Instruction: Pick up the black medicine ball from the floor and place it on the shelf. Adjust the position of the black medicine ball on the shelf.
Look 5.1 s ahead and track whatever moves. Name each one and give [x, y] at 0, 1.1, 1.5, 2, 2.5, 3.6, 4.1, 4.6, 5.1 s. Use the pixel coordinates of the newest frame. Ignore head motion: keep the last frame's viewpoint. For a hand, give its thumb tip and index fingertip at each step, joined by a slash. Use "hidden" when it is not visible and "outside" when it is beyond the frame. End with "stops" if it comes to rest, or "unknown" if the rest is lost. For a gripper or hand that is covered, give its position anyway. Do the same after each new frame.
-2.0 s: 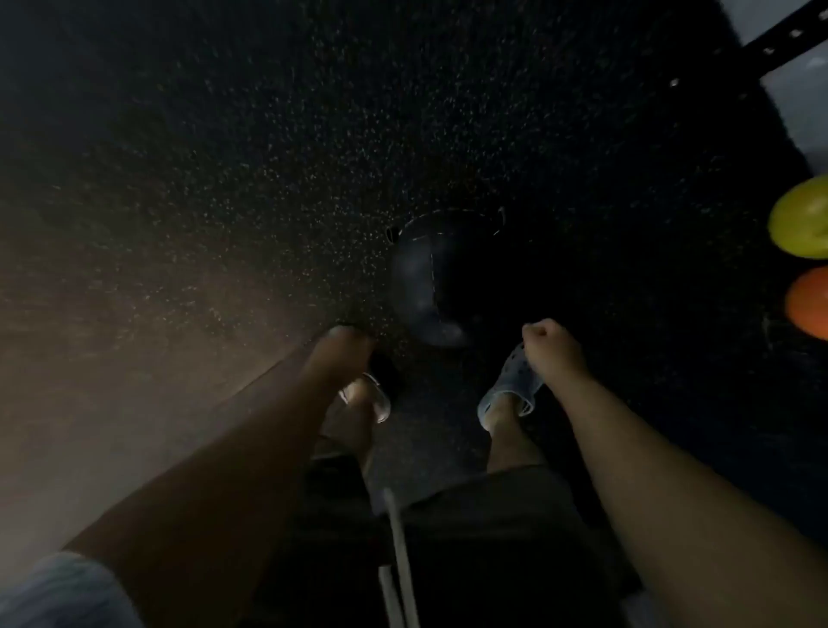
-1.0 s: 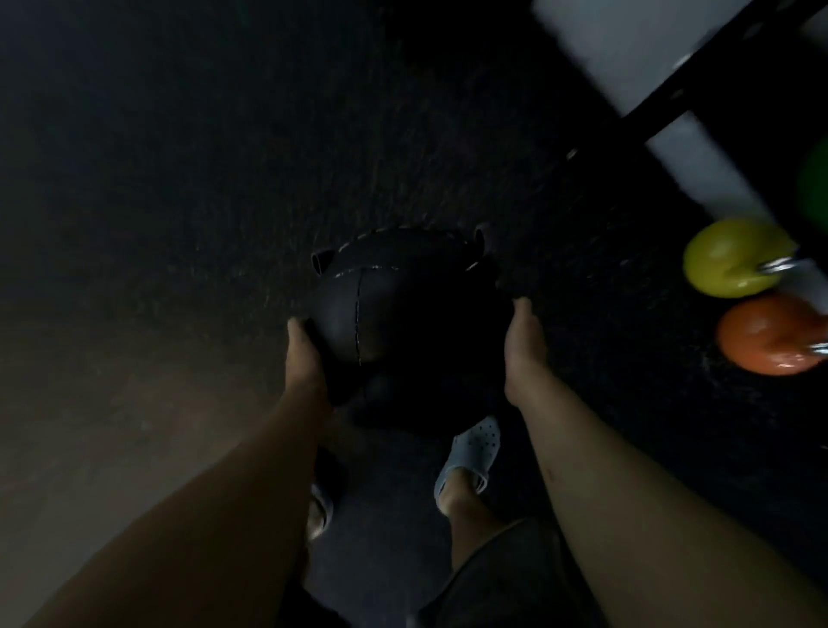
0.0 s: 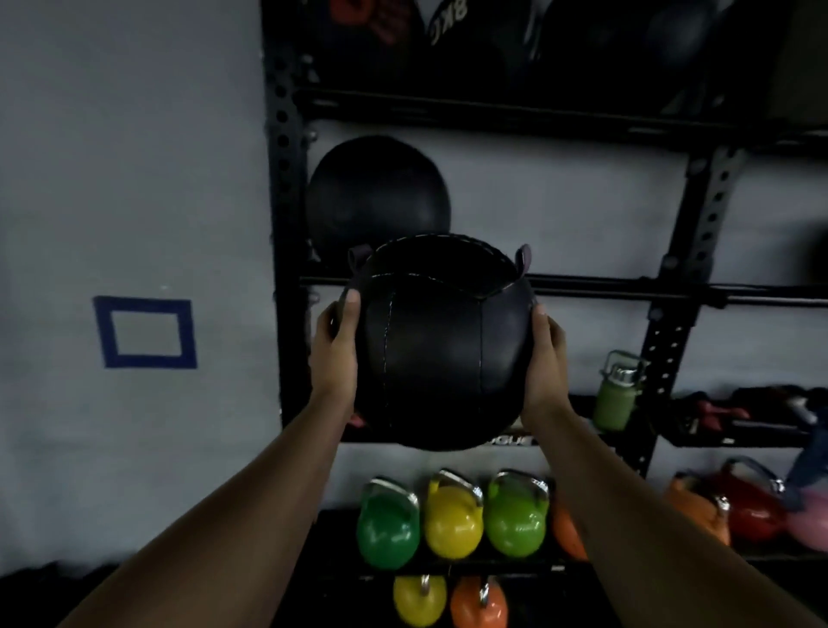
black stitched medicine ball with small loops: [442, 341] [521, 219] [514, 227] [513, 228] [519, 223] stops
large black 4KG medicine ball with orange tab: [627, 45] [627, 45] [627, 45] [627, 45] [627, 45] [636, 46] [648, 41] [706, 15] [748, 61]
left hand: [350, 289]/[356, 298] [510, 187]/[486, 170] [504, 188]/[487, 175] [503, 188]/[484, 175] [567, 106]/[565, 91] outside outside outside [728, 25]/[670, 5]
right hand: [536, 308]/[525, 314] [572, 192]/[572, 188] [553, 190]/[550, 182] [549, 190]/[550, 182] [648, 92]/[646, 94] outside/[702, 3] [734, 2]/[714, 3] outside outside

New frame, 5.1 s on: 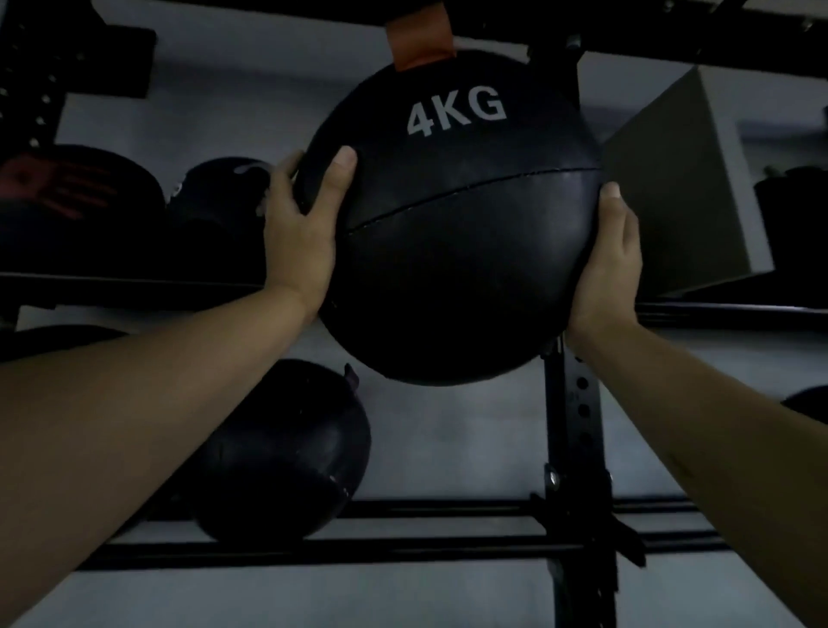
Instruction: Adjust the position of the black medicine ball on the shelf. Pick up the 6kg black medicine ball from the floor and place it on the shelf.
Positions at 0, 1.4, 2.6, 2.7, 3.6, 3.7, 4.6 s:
large black 4KG medicine ball with orange tab: [453, 218] [468, 430] hidden hidden hidden hidden hidden
left hand: [347, 162]/[316, 154] [438, 368]/[417, 352] outside unknown
right hand: [606, 195]/[595, 192] [528, 371]/[525, 359] unknown

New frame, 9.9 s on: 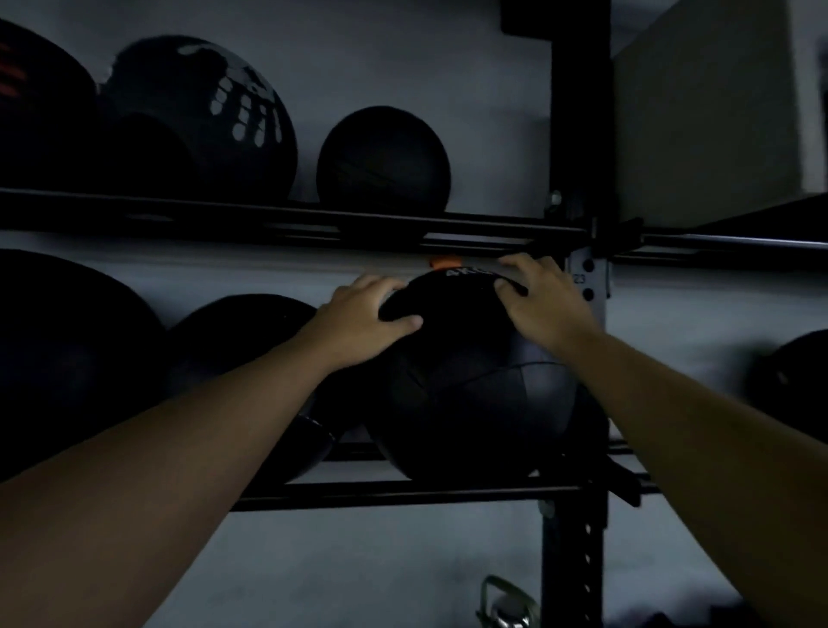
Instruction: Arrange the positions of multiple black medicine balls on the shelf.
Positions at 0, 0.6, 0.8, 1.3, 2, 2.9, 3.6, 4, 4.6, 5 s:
black stitched medicine ball with small loops: [246, 356] [246, 356] [246, 356] [246, 356] [246, 356] [282, 397] [255, 389] [254, 393] [272, 393] [291, 375]
large black 4KG medicine ball with orange tab: [468, 375] [466, 377] [459, 374] [467, 379] [457, 373] [457, 349] stops
left hand: [424, 315]/[408, 279] [465, 358]/[398, 309] [461, 326]/[398, 302] [452, 334]/[401, 310] [437, 282]/[404, 289] [324, 289]/[309, 282] [235, 340]/[204, 301] [213, 323]/[212, 298] [171, 315]/[174, 287] outside
right hand: [497, 281]/[498, 264] [537, 355]/[552, 305] [531, 327]/[540, 290] [542, 312]/[539, 287] [520, 279]/[531, 284] [392, 283]/[405, 262] [256, 309]/[307, 299] [257, 313]/[289, 295] [266, 312]/[292, 299] outside/[42, 261]

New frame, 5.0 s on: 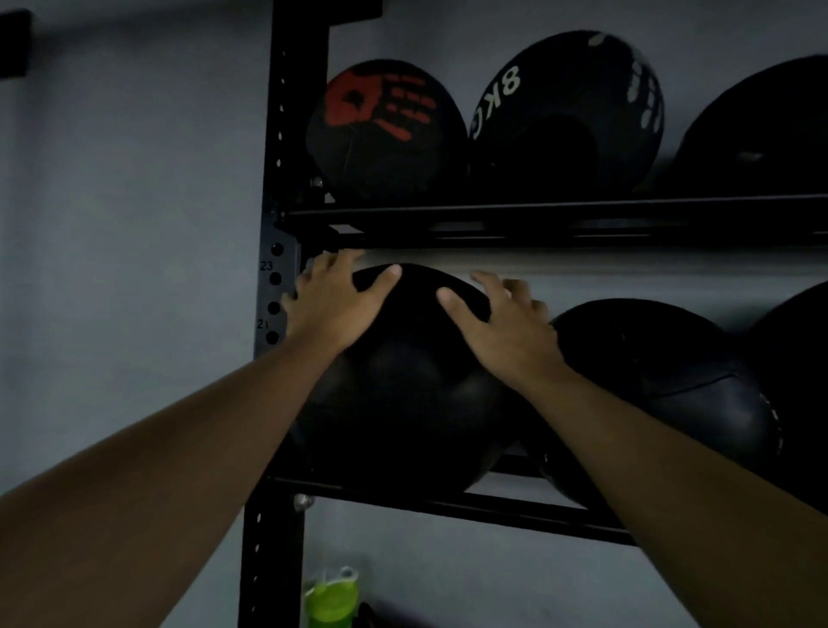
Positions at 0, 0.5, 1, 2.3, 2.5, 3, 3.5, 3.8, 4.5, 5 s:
small black 6KG slam ball: [761, 142] [761, 142] [761, 142] [761, 142] [781, 143] [741, 142] [742, 147] [739, 147] [781, 116] [781, 116]
left hand: [397, 265]/[364, 253] [364, 309]/[341, 278] [362, 300]/[343, 275] outside/[779, 62] outside/[812, 36] [787, 69]/[738, 72] [795, 77]/[743, 73] [801, 79]/[747, 69] [543, 48]/[500, 40] [543, 60]/[516, 60]
right hand: [442, 289]/[468, 271] [401, 301]/[448, 275] [401, 292]/[448, 272] outside outside [823, 41]/[790, 64] [826, 40]/[784, 62] outside/[798, 53] [592, 26]/[593, 29] [579, 46]/[602, 24]

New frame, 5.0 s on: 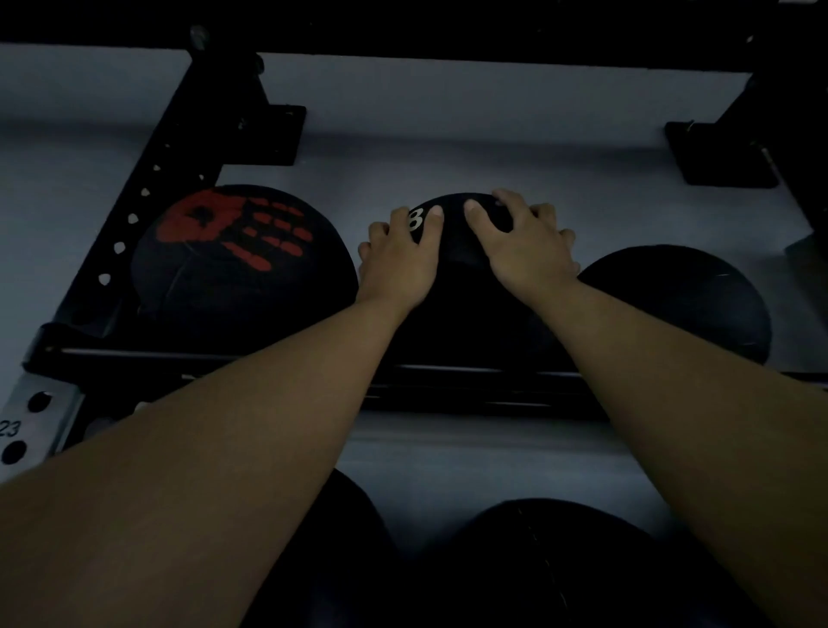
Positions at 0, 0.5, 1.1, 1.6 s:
left hand: [434, 210]/[409, 209] [428, 210]/[406, 219] [180, 176]/[171, 172] [179, 200]/[176, 198]
right hand: [469, 199]/[492, 189] [466, 202]/[491, 192] [222, 174]/[271, 155] [192, 195]/[249, 181]

